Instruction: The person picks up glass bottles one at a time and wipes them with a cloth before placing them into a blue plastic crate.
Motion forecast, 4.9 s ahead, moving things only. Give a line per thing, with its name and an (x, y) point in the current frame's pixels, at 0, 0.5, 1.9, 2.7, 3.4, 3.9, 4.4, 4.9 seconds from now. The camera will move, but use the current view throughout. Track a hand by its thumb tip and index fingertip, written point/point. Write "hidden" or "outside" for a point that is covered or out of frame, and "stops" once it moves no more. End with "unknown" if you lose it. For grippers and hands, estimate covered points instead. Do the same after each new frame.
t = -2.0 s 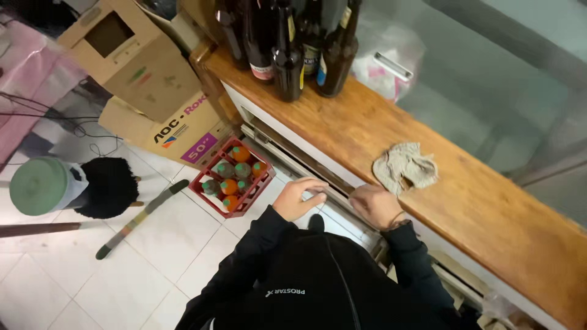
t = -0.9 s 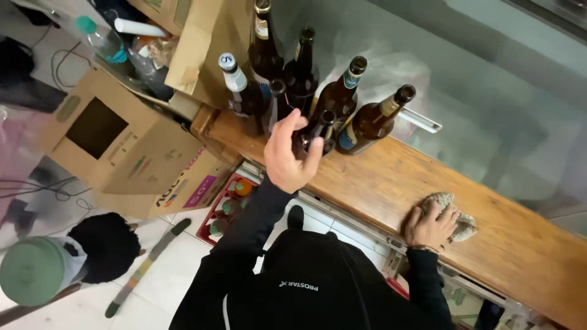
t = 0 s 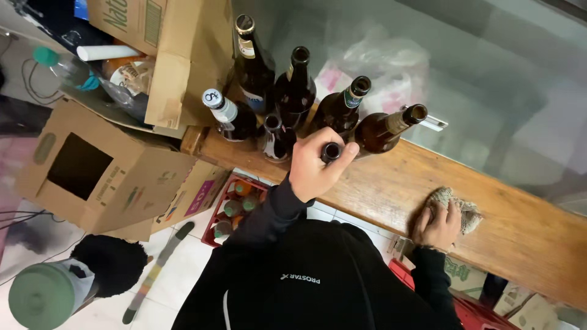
beige cleaning cloth: (451, 210) (446, 212) (479, 231) (448, 225) (490, 231) (444, 222) (466, 226) (473, 225)
brown glass bottle with yellow label: (330, 154) (344, 178) (442, 222) (428, 217) (428, 221) (417, 212) stops
left hand: (358, 144)/(345, 153) (380, 173)/(366, 185) (500, 248)/(478, 238) (456, 225)/(448, 216) (489, 258)/(472, 226) (425, 213)/(432, 203) (436, 217)/(440, 221) (481, 236)/(442, 212)
right hand: (428, 207)/(434, 200) (429, 208)/(446, 198) (472, 245)/(475, 222) (455, 226)/(449, 204) (451, 249)/(468, 221) (441, 230)/(447, 205) (461, 228)/(459, 199) (449, 239)/(460, 209)

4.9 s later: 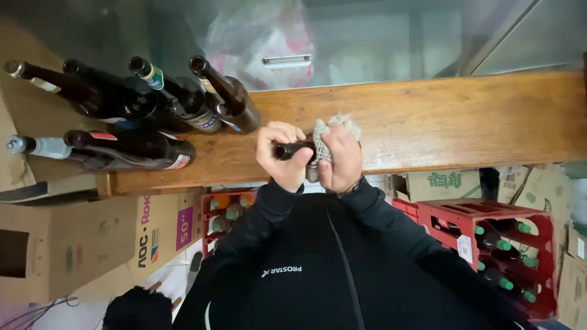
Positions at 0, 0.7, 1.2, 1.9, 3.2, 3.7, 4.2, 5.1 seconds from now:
beige cleaning cloth: (325, 142) (344, 146) (324, 137) (347, 148) (338, 149) (325, 142) (332, 151) (320, 144)
brown glass bottle with yellow label: (305, 150) (311, 148) (307, 152) (310, 148) (301, 149) (302, 160) (300, 157) (298, 164)
left hand: (312, 150)/(287, 144) (261, 146)/(280, 146) (312, 161)/(308, 135) (263, 136)/(275, 151) (280, 139)/(268, 142) (315, 173)/(301, 152) (249, 154)/(272, 154) (316, 160)/(307, 157)
right hand: (322, 164)/(322, 132) (351, 145)/(345, 126) (315, 168)/(320, 134) (353, 146)/(349, 126) (343, 149)/(342, 128) (317, 168)/(315, 132) (327, 173)/(331, 140) (322, 152)/(310, 131)

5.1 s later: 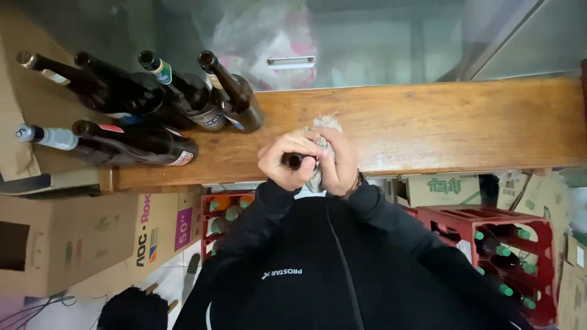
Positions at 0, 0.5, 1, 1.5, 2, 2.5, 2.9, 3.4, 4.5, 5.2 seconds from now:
beige cleaning cloth: (321, 145) (325, 153) (351, 165) (343, 156) (334, 144) (334, 143) (334, 143) (334, 143) hidden hidden
brown glass bottle with yellow label: (301, 160) (298, 156) (293, 155) (299, 155) (299, 170) (379, 183) (400, 207) (409, 267) outside outside
left hand: (319, 156)/(310, 154) (266, 144)/(268, 156) (217, 144)/(232, 155) (261, 149)/(265, 164) (302, 149)/(293, 169) (422, 212)/(408, 164) (383, 239)/(391, 173) (377, 284)/(417, 240) outside outside
right hand: (324, 150)/(313, 129) (331, 158)/(327, 135) (345, 133)/(326, 138) (341, 148)/(345, 135) (331, 163)/(332, 135) (356, 214)/(357, 164) (384, 234)/(410, 179) (380, 277)/(433, 256) outside outside

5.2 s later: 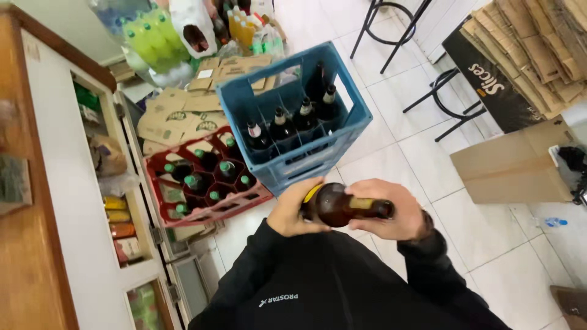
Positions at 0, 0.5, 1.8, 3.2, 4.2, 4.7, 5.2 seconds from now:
brown glass bottle with yellow label: (338, 204) (354, 92) (346, 108) (345, 97) hidden hidden hidden
left hand: (330, 232)/(323, 179) (313, 144)/(304, 122) (292, 127)/(289, 128) (290, 131)/(286, 132) (258, 246)/(258, 242) outside outside
right hand: (347, 223)/(354, 196) (357, 111)/(369, 80) (346, 115)/(347, 105) (344, 106)/(345, 94) (283, 233)/(285, 218) outside/(268, 328) outside

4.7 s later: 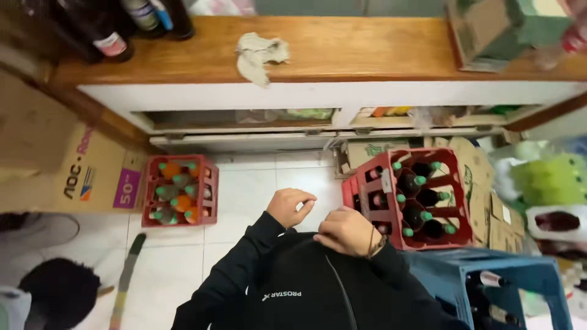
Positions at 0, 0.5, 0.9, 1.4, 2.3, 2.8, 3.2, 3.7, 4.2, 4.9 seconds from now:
beige cleaning cloth: (260, 57) (260, 57) (260, 57) (260, 57) (268, 50) (270, 54) (265, 49) (273, 53) (280, 37) outside
brown glass bottle with blue label and gold neck: (172, 16) (172, 16) (172, 16) (172, 16) (172, 16) (192, 14) (199, 28) (213, 34) (240, 41) (234, 42)
left hand: (314, 201)/(315, 201) (263, 165)/(266, 162) (251, 108)/(251, 107) (220, 60)/(222, 63) outside outside outside outside outside outside
right hand: (316, 237)/(325, 235) (286, 186)/(294, 185) (279, 135)/(278, 133) (251, 75)/(253, 75) (241, 61)/(252, 66) (248, 64)/(255, 68) (245, 57)/(253, 58) (253, 48)/(264, 46) (290, 26)/(289, 26) outside

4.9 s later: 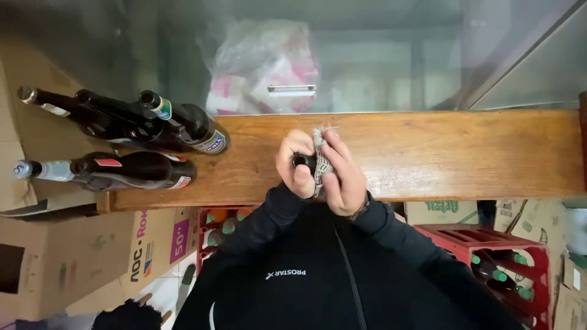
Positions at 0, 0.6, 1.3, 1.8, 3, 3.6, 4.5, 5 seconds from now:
beige cleaning cloth: (322, 160) (347, 160) (322, 146) (343, 158) (332, 164) (336, 160) (342, 165) (337, 161)
left hand: (302, 171)/(311, 157) (273, 173)/(295, 155) (315, 152)/(307, 146) (288, 164)/(294, 154) (263, 162)/(293, 147) (307, 162)/(295, 174) (257, 163)/(284, 161) (305, 165)/(297, 179)
right hand: (328, 175)/(324, 144) (357, 162)/(350, 144) (314, 177)/(318, 142) (349, 166)/(341, 141) (325, 183)/(332, 148) (341, 169)/(333, 144) (345, 175)/(340, 150) (343, 166)/(333, 145)

